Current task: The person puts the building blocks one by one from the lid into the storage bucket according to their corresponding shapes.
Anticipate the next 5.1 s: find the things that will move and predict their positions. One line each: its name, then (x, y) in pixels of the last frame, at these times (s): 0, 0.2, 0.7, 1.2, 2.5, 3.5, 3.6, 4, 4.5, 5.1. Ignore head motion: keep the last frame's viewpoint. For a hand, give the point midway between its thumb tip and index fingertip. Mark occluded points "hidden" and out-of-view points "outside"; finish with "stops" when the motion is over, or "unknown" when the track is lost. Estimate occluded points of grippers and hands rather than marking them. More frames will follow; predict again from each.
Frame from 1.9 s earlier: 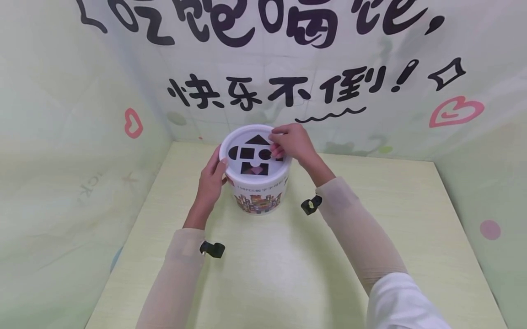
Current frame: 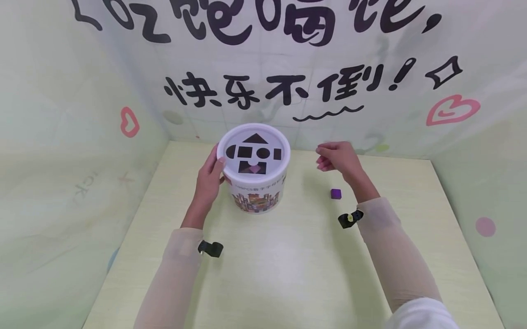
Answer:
small purple block: (336, 194) (336, 194) (336, 194) (336, 194) (336, 194) (336, 193) (336, 193) (334, 190) (333, 185) (330, 173)
right hand: (309, 149) (312, 152) (318, 164) (321, 172) (325, 187) (325, 193) (325, 193) (324, 191) (323, 184) (321, 172)

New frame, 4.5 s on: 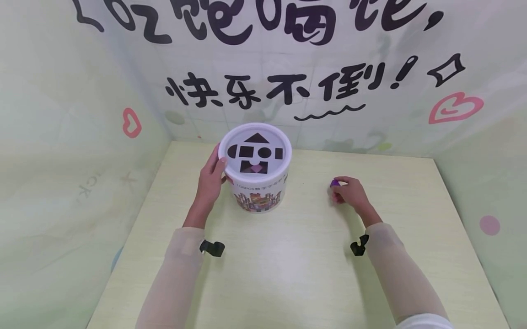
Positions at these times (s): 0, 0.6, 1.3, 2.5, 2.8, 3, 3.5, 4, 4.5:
small purple block: (334, 185) (332, 172) (328, 165) (315, 147) (307, 144) (302, 143) (293, 142) (282, 143) (277, 145)
right hand: (325, 184) (323, 172) (319, 165) (306, 147) (298, 145) (293, 144) (283, 143) (274, 144) (267, 147)

